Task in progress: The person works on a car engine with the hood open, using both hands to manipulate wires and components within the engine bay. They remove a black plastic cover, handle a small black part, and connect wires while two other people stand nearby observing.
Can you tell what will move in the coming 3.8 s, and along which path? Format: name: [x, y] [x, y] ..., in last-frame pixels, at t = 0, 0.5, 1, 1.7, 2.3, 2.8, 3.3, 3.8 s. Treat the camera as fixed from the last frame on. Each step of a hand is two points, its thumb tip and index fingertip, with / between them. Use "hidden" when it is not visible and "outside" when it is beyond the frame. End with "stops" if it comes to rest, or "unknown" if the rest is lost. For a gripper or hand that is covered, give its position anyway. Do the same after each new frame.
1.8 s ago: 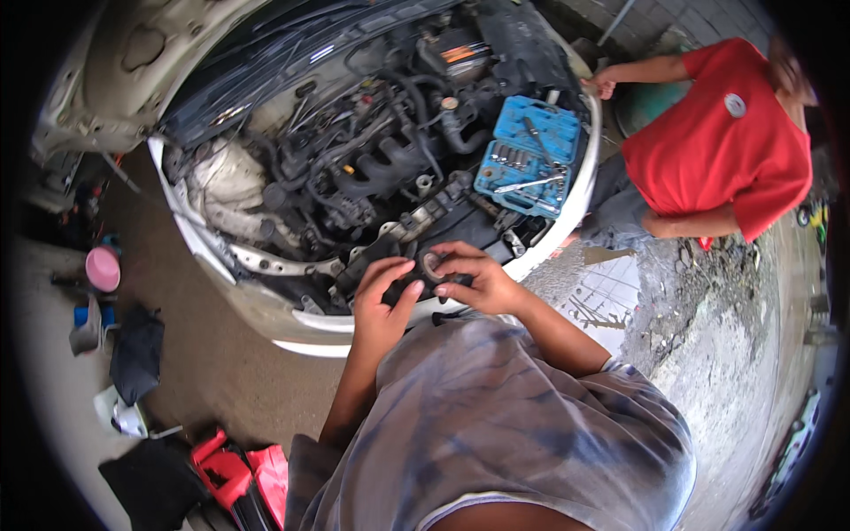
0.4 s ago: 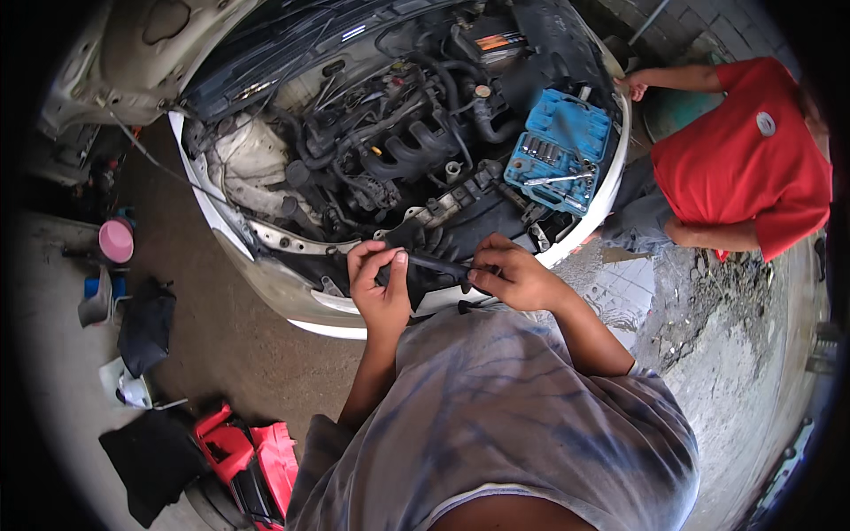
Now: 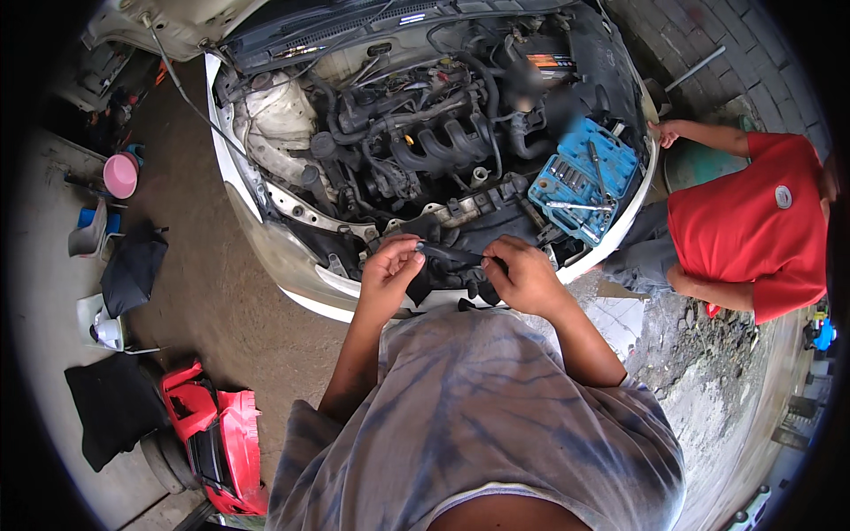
short black rubber hose: [450, 254] [458, 254] [462, 329] [513, 400] [315, 304] [404, 280] [419, 264] [442, 267]
left hand: [425, 263]/[421, 242] [460, 286]/[457, 266] [470, 375]/[449, 357] [486, 483]/[474, 467] [305, 338]/[326, 312] [380, 292]/[414, 276] [394, 265]/[397, 251] [399, 254]/[426, 260]
right hand: [488, 264]/[491, 261] [478, 280]/[482, 270] [492, 349]/[498, 332] [541, 434]/[545, 435] [535, 204]/[528, 174] [481, 238]/[482, 219] [423, 270]/[411, 244] [439, 278]/[422, 251]

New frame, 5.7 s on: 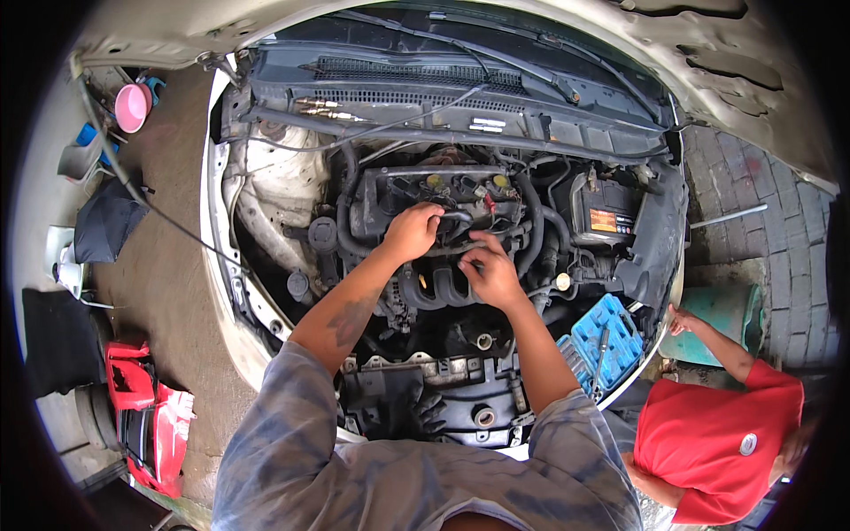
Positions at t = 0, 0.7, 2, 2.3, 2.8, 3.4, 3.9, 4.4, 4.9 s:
short black rubber hose: [453, 215] [443, 209] [440, 208] [438, 209] [437, 211] stops
right hand: [463, 267]/[466, 263] [449, 254]/[453, 251] [452, 214]/[449, 213] [450, 216]/[447, 214] [445, 216]/[445, 212] [440, 220]/[441, 213] stops

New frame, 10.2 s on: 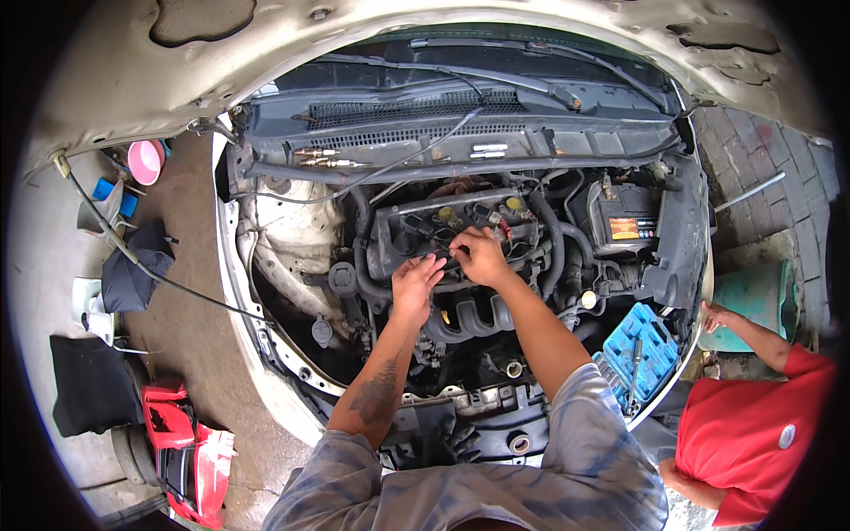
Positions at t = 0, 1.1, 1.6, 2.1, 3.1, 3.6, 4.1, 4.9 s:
left hand: [430, 255]/[426, 257] [447, 253]/[453, 244] [446, 247]/[448, 242] [442, 244]/[444, 240] [443, 247]/[436, 250] [445, 255]/[436, 250] [445, 236]/[439, 250] [446, 256]/[448, 248]

